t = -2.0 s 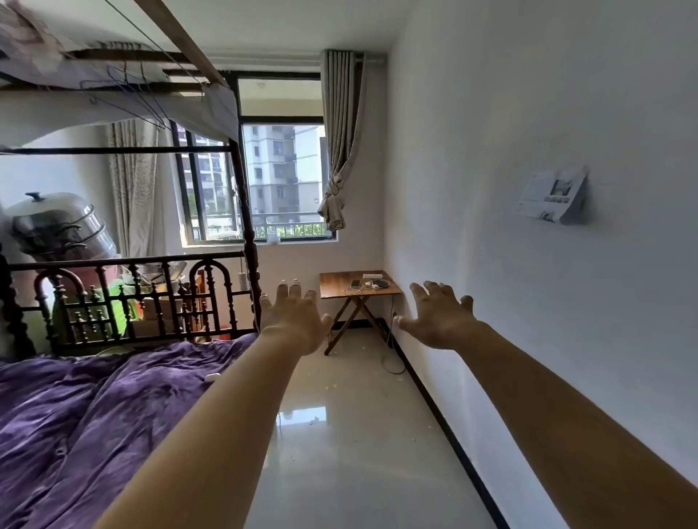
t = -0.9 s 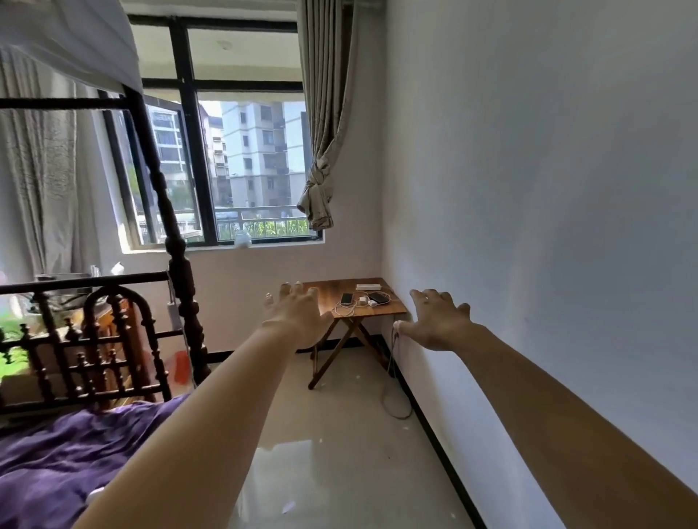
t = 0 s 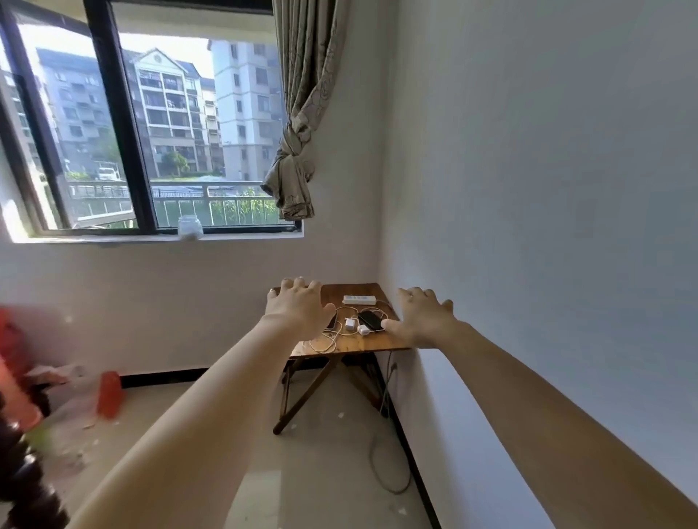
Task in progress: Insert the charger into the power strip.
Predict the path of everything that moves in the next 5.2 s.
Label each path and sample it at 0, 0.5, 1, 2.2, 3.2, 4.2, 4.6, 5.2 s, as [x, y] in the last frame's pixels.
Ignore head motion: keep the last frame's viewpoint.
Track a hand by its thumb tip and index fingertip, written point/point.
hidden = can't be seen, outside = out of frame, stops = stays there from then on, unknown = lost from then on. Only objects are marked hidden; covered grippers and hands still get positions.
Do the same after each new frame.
white charger plug: [363, 329] [363, 329] [363, 329] [361, 326] [375, 281] [367, 293] stops
left hand: [332, 302]/[318, 282] [334, 255]/[328, 245] [352, 251]/[346, 245] [351, 316]/[355, 314] [361, 302]/[362, 295] [356, 304]/[358, 297] stops
right hand: [382, 318]/[397, 288] [363, 266]/[373, 248] [371, 259]/[378, 247] [360, 320]/[363, 321] [375, 280]/[380, 284] [366, 291]/[372, 294] [360, 290]/[366, 291] [358, 292]/[365, 292]

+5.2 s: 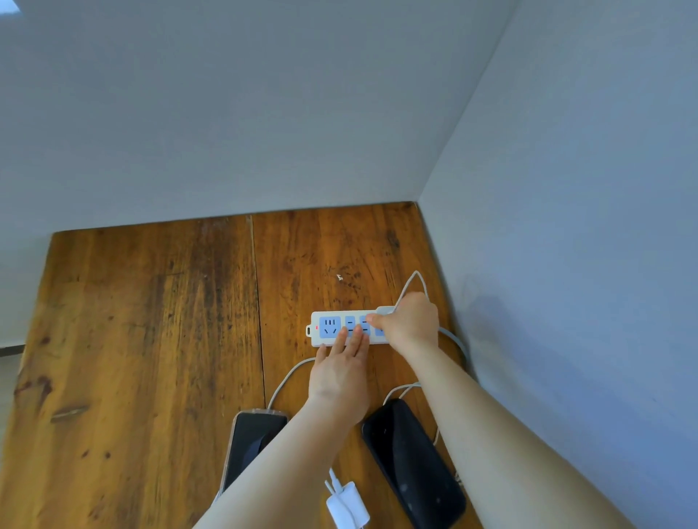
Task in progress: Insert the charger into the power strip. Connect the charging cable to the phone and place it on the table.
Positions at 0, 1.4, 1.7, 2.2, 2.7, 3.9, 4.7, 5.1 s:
black phone: [413, 466] [413, 466] [414, 461] [447, 527] outside outside outside outside
white charging cable: [409, 386] outside outside outside outside outside outside outside
left hand: [356, 376]/[364, 324] outside/[396, 510] [443, 500]/[391, 484] outside outside outside outside outside
right hand: [366, 314]/[391, 311] outside outside outside outside outside outside outside

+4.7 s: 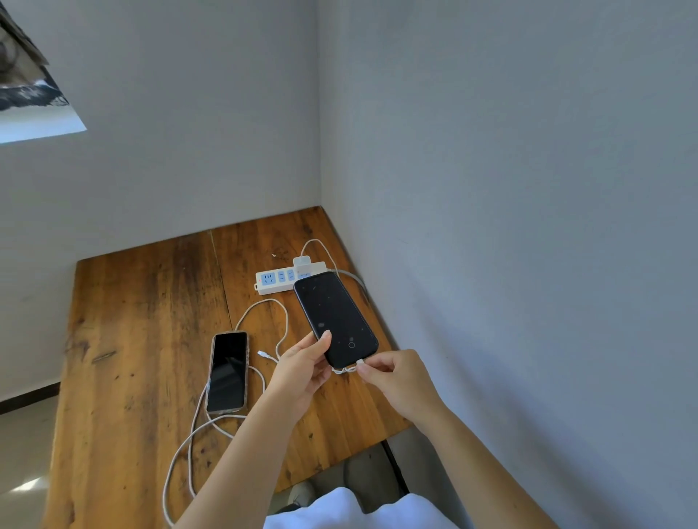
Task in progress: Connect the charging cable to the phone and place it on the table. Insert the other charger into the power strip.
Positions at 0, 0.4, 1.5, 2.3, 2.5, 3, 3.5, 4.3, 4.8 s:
black phone: [336, 319] [333, 321] [331, 324] [335, 325] [341, 324] [352, 337] [352, 346] stops
white charger plug: [290, 370] [290, 370] [290, 370] [290, 370] [290, 370] [290, 370] [290, 370] [286, 372] [289, 298]
white charging cable: [360, 365] [356, 370] [356, 375] [359, 371] [361, 365] [371, 364] [371, 378] [360, 353] [360, 353]
left hand: [329, 334]/[328, 327] [324, 337]/[326, 331] [324, 341]/[323, 334] [327, 343]/[328, 335] [333, 339]/[332, 332] [348, 351]/[347, 346] [341, 361]/[339, 363] [272, 356]/[275, 357] [257, 321]/[258, 307]
right hand: [356, 361]/[353, 365] [354, 366]/[351, 366] [352, 371]/[349, 368] [355, 372]/[352, 367] [356, 366]/[354, 367] [373, 374]/[370, 383] [373, 388]/[371, 385] [279, 374]/[290, 362] [283, 304]/[285, 293]

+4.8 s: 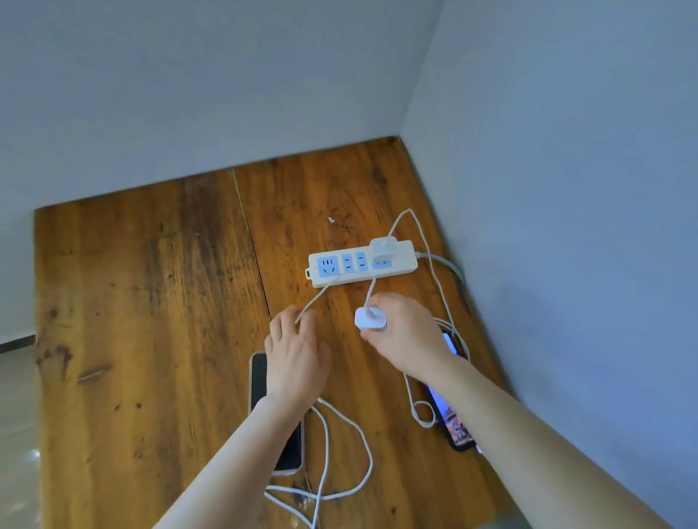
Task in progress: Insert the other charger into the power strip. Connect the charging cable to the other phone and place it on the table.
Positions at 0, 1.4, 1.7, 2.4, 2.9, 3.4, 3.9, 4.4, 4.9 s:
phone in clear case: [273, 414] [273, 414] [273, 414] [282, 407] [274, 403] [280, 411] [297, 423] [250, 426] [247, 442]
white charger plug: [371, 319] [332, 249] [325, 254] [329, 257] stops
white charging cable: [354, 480] [354, 480] [354, 480] [354, 480] [364, 413] [404, 449] [423, 504] outside outside
left hand: [316, 342]/[315, 315] [312, 266]/[308, 262] [311, 268]/[309, 265] [276, 369]/[260, 354] [300, 413]/[242, 418] [309, 420]/[250, 420] [297, 442]/[284, 440] [255, 452]/[251, 422] [257, 465]/[251, 437]
right hand: [361, 327]/[363, 306] [329, 256]/[335, 242] [331, 265]/[332, 247] [323, 372]/[325, 355] [361, 408]/[358, 400] [394, 429]/[390, 437] [397, 445]/[394, 456] [360, 485]/outside [327, 493]/outside

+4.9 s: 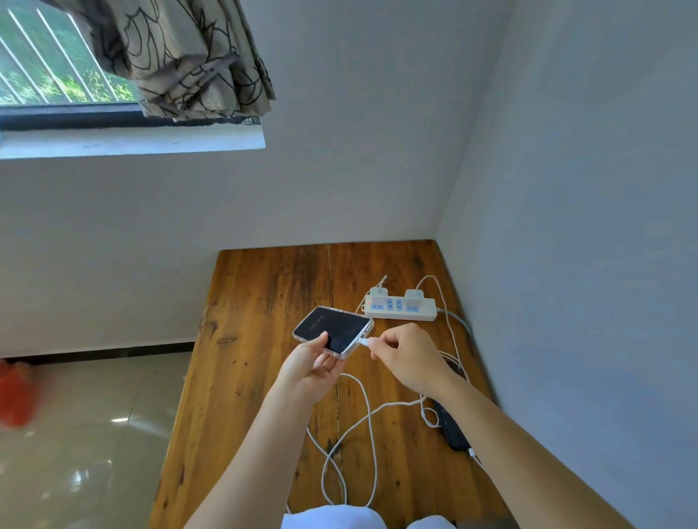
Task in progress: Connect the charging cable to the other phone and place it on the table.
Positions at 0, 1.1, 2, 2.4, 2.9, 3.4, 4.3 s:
phone in clear case: [333, 330] [337, 329] [350, 322] [350, 323] stops
white charging cable: [368, 342] [373, 349] [387, 360] [385, 363] [384, 365] stops
left hand: [336, 337]/[330, 342] [340, 339]/[335, 340] [342, 343]/[346, 331] [342, 342]/[346, 332] [342, 343]/[345, 335] stops
right hand: [368, 336]/[371, 358] [371, 342]/[372, 360] [381, 359]/[378, 369] [381, 362]/[378, 372] [379, 363]/[379, 377] [380, 364]/[379, 380] [381, 369]/[380, 383]

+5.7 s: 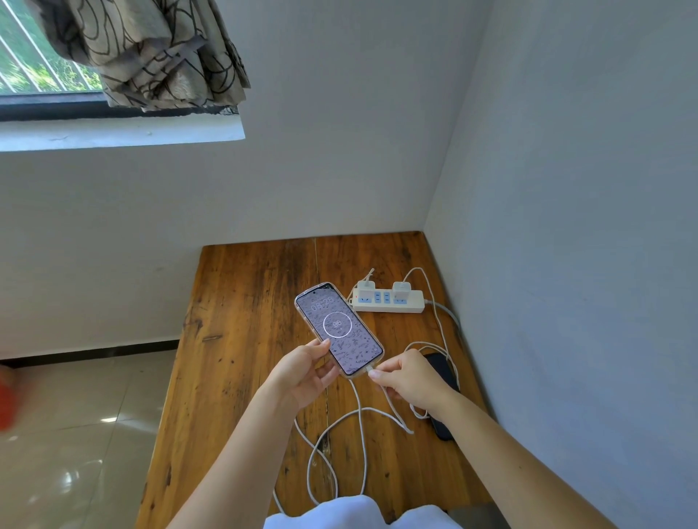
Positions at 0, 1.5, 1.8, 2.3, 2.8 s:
phone in clear case: [339, 328] [279, 335] [279, 334] [279, 337] [275, 342]
white charging cable: [372, 372] [325, 400] [325, 400] [324, 407] [305, 391]
left hand: [331, 346]/[341, 337] [277, 357]/[271, 347] [276, 356]/[272, 347] [273, 363]/[271, 363] [260, 416]/[240, 390]
right hand: [368, 371]/[367, 383] [326, 405]/[325, 407] [323, 399]/[324, 403] [325, 406]/[324, 409] [312, 388]/[320, 378]

